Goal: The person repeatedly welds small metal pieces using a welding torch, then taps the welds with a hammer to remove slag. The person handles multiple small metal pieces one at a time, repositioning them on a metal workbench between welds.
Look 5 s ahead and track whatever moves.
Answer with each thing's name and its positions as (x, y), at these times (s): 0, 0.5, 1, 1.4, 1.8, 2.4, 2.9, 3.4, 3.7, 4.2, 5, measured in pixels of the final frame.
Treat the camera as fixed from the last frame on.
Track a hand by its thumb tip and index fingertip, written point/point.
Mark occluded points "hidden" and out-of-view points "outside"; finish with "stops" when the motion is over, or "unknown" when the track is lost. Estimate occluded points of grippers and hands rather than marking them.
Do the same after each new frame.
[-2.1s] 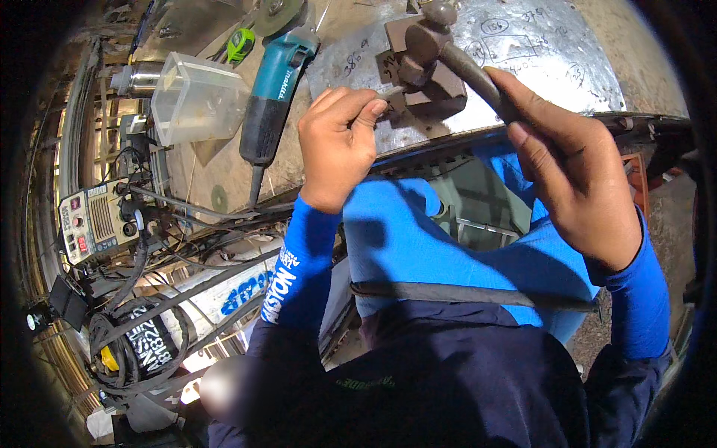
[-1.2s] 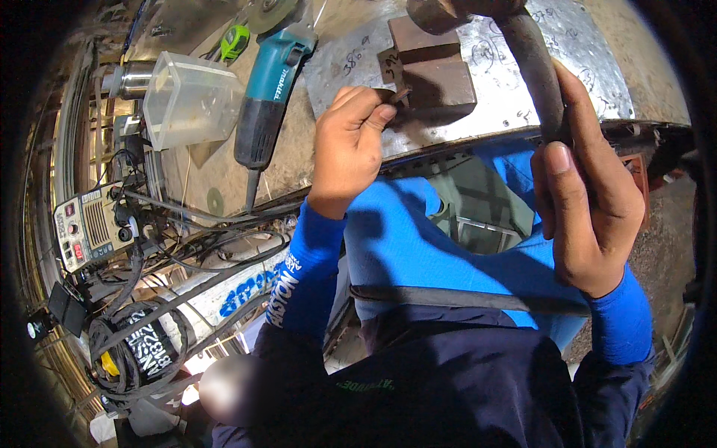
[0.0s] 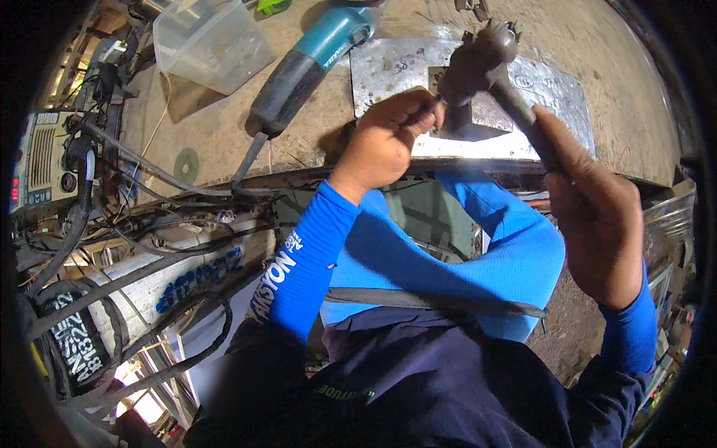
ball-peen hammer: (519, 110) (603, 105) (571, 118) (582, 154) (574, 182) (555, 148) (531, 141) (573, 151) (571, 146) (543, 132) (570, 144)
small bent metal rod piece: (432, 105) (438, 110) (437, 111) (427, 112) (434, 117) (436, 111) (432, 116) (442, 112) (452, 110) stops
left hand: (437, 111)/(433, 122) (439, 123)/(439, 122) (435, 122)/(435, 126) (430, 120)/(431, 124) (435, 124)/(435, 124) (423, 116)/(417, 116) (428, 119)/(422, 124) (435, 120)/(426, 119) (443, 116)/(432, 118) (444, 117)/(430, 120) (443, 109)/(432, 126)
right hand: (565, 179)/(546, 117) (585, 175)/(579, 100) (567, 198)/(563, 134) (578, 202)/(582, 153) (568, 218)/(570, 183) (556, 197)/(556, 146) (543, 188)/(540, 137) (566, 186)/(570, 145) (561, 185)/(564, 142) (549, 180)/(544, 133) (561, 180)/(563, 130)

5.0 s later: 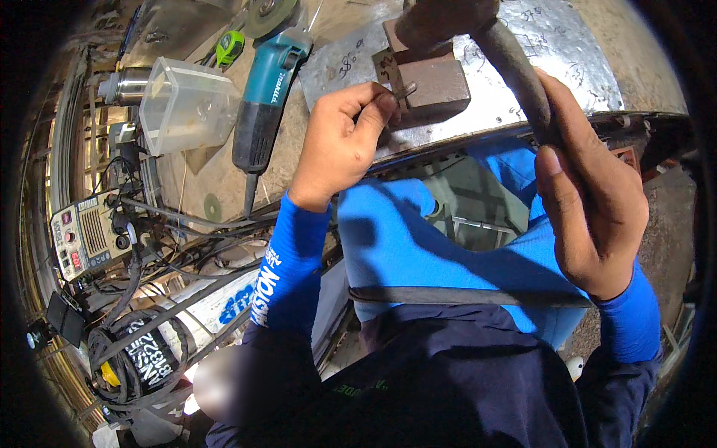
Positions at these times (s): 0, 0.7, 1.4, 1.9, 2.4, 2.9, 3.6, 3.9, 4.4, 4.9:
ball-peen hammer: (529, 95) (568, 91) (609, 64) stops
black TIG welding torch with pink nozzle: hidden hidden hidden hidden (588, 275) (615, 282) (560, 96) (541, 89) (504, 101) (502, 107)
small bent metal rod piece: (402, 93) (396, 103) (379, 116) (411, 121) (389, 123) (380, 89) (383, 102) (377, 118) (380, 110) (378, 109)
left hand: (393, 99)/(395, 120) (388, 104)/(395, 117) (376, 117)/(386, 123) (390, 107)/(382, 104) (369, 130)/(368, 113) (365, 106)/(361, 96) (366, 114)/(365, 105) stops
right hand: (549, 148)/(530, 75) (585, 132)/(570, 93) (607, 89)/(604, 61) (629, 255)/(629, 251) (592, 280)/(576, 269) (621, 288)/(621, 273) (587, 152)/(614, 86) (569, 134)/(575, 74) (540, 148)/(538, 86) (541, 154)/(541, 92)

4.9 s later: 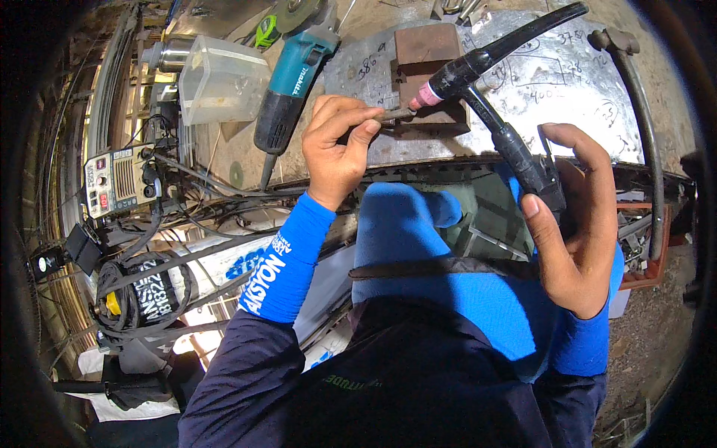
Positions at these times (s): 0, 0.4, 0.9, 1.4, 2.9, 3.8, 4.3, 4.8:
black TIG welding torch with pink nozzle: (504, 137) (503, 140) (509, 138) (502, 143) (502, 148) (539, 136) (555, 133) (547, 137)
small bent metal rod piece: (393, 114) (393, 115) (393, 114) (392, 114) (390, 114) (393, 115) (389, 112) (387, 100)
left hand: (379, 121)/(378, 112) (379, 120)/(378, 113) (379, 121)/(379, 112) (379, 121)/(378, 113) (379, 120)/(377, 112) (381, 120)/(378, 111) (385, 125)/(377, 105) (374, 124)/(372, 90)
right hand: (538, 196)/(553, 129) (536, 203)/(545, 137) (539, 202)/(558, 134) (534, 205)/(550, 140) (535, 211)/(550, 149) (547, 197)/(587, 141) (553, 185)/(589, 141) (546, 192)/(578, 143)

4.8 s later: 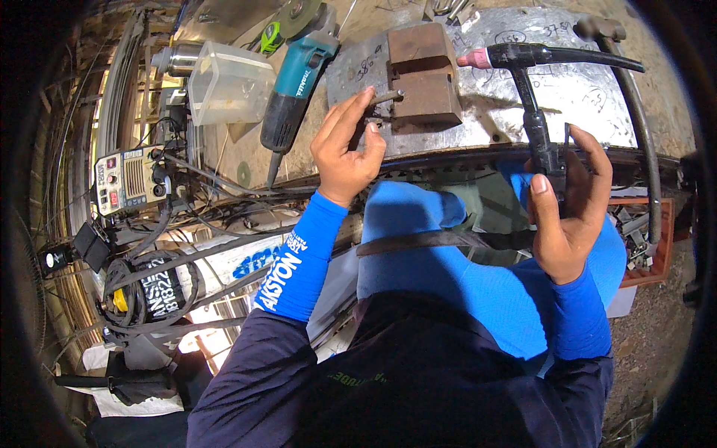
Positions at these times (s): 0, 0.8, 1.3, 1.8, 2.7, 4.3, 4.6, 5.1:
black TIG welding torch with pink nozzle: (536, 125) (535, 119) (478, 131) (479, 136) (481, 139) (482, 139) (487, 138) (482, 132)
right hand: (538, 178)/(567, 129) (543, 182)/(569, 123) (506, 189)/(520, 131) (503, 191)/(510, 138) (505, 195)/(522, 139) (505, 195)/(510, 139) (509, 192)/(526, 137) (507, 187)/(523, 130)

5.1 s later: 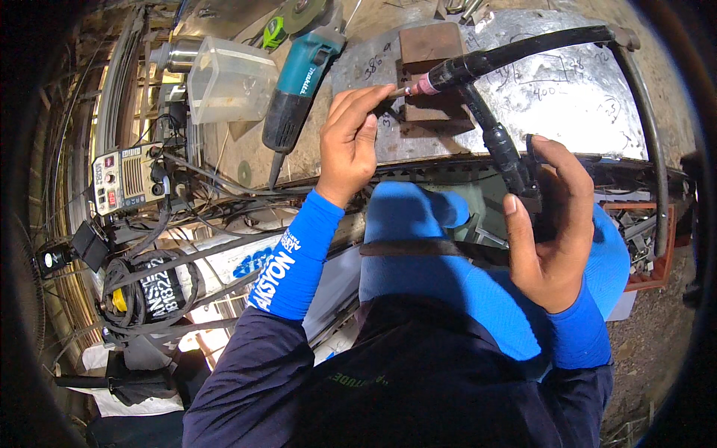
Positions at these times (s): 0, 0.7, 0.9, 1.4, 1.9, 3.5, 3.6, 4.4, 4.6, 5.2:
black TIG welding torch with pink nozzle: (497, 140) (492, 141) (502, 141) (492, 142) (491, 141) (493, 152) (492, 151) (638, 223) (646, 336) (598, 342)
small bent metal rod piece: (399, 93) (398, 93) (398, 92) (398, 91) (397, 92) hidden hidden (396, 95) (401, 92) (410, 75)
left hand: (375, 114)/(389, 89) (374, 119)/(387, 94) (374, 115)/(390, 89) (373, 116)/(391, 89) (372, 116)/(391, 90) (376, 125)/(377, 94) (374, 125)/(375, 94) (379, 116)/(386, 89) (387, 116)/(391, 87) (404, 110)/(395, 80)
right hand: (520, 198)/(540, 140) (514, 201)/(530, 148) (518, 198)/(543, 146) (514, 198)/(533, 146) (514, 198)/(531, 146) (515, 207)/(522, 153) (513, 208)/(523, 153) (617, 248)/(654, 196) (639, 334)/(661, 303) (602, 335)/(599, 323)

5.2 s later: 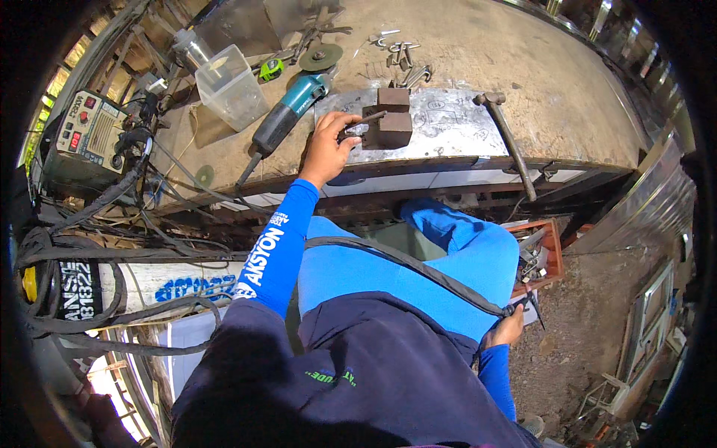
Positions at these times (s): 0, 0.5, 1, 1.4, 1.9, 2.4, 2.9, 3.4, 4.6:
ball-peen hammer: (510, 141) (510, 141) (510, 141) (510, 141) (510, 141) (510, 141) (512, 125) (441, 137) (429, 123)
small bent metal rod piece: (367, 119) (367, 69) (402, 47) (407, 47) (407, 47) (407, 47) (407, 47) hidden hidden
small bent metal rod piece: hidden hidden hidden (392, 79) (361, 54) (347, 132) (367, 131) (368, 132) (361, 137)
left hand: (357, 141)/(358, 120) (367, 79)/(365, 62) (393, 55)/(384, 50) (393, 80)/(379, 70) (359, 66)/(362, 63) (353, 140)/(353, 135) (366, 140)/(361, 135) (367, 143)/(363, 138) (363, 142)/(359, 143)
right hand: (520, 306)/(513, 302) (513, 302)/(505, 299) (510, 306)/(503, 303) (508, 306)/(502, 305) (510, 303)/(503, 304) (547, 205)/(550, 197) (511, 130)/(519, 129) (451, 157)/(443, 115) (436, 143)/(430, 113)

